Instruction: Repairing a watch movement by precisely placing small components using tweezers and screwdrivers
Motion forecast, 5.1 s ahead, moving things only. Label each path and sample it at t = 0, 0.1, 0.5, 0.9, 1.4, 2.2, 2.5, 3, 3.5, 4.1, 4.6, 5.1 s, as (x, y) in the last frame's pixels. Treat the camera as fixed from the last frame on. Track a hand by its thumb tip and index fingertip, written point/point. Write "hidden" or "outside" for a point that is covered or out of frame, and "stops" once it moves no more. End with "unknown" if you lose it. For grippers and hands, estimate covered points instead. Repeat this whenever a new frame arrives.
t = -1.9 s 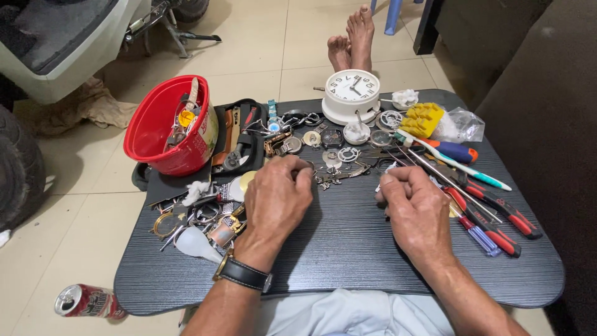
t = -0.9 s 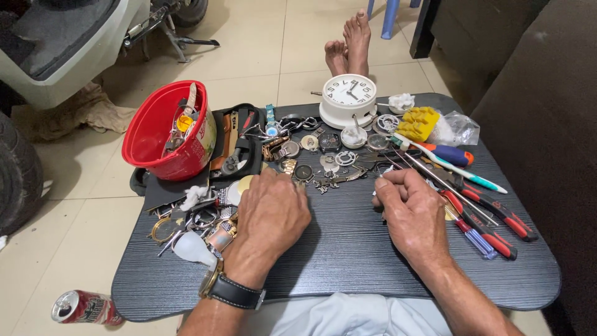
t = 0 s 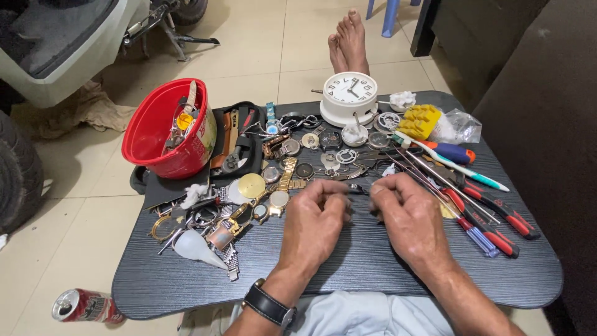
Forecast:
small silver metal prying tool: (378, 191) (378, 191) (379, 191) (380, 191) (380, 190) (394, 183) stops
left hand: (340, 196)/(347, 189) (342, 193)/(344, 186) (356, 206)/(350, 192) (362, 191)/(360, 181) (359, 189)/(353, 180) (365, 192)/(367, 176) (363, 194)/(359, 171) (362, 191)/(364, 170) (361, 192)/(362, 169) (370, 195)/(369, 179) (352, 184)/(365, 188) (357, 183)/(369, 184)
right hand: (377, 186)/(372, 188) (383, 183)/(377, 184) (385, 183)/(381, 182) (387, 182)/(382, 179) (385, 185)/(384, 176) (376, 175)/(374, 181) (385, 173)/(380, 187) (381, 176)/(378, 188) (383, 174)/(379, 186) (384, 173)/(380, 184) (388, 172)/(383, 183) (378, 180)/(377, 183)

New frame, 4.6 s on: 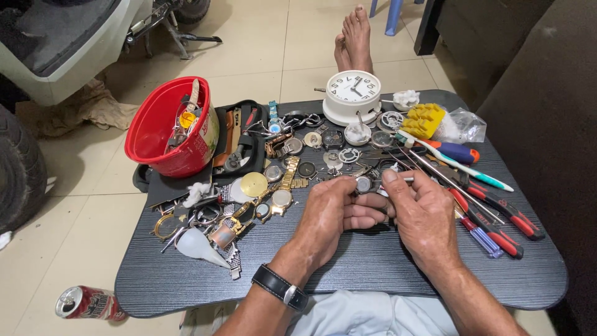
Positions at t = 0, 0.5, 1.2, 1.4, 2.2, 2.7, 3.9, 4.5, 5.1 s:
right hand: (391, 170)/(387, 182) (381, 179)/(380, 182) (378, 180)/(374, 179) (378, 181)/(373, 180) (378, 180)/(372, 179) (377, 180)/(371, 179) (375, 179)/(368, 188) stops

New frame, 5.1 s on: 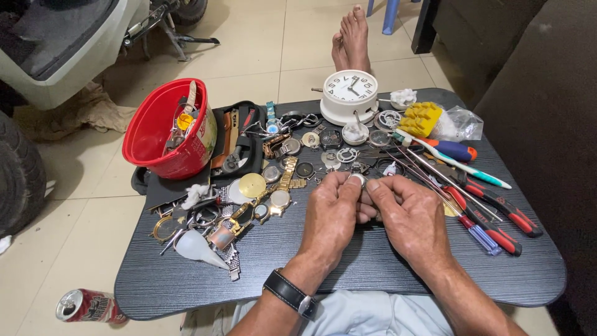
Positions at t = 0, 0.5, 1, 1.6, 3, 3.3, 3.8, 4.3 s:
left hand: (356, 178)/(363, 181) (348, 176)/(357, 181) (352, 177)/(361, 183) (345, 178)/(354, 182) (349, 173)/(357, 176) (345, 170)/(354, 174) (348, 171)/(356, 175) (351, 170)/(360, 176)

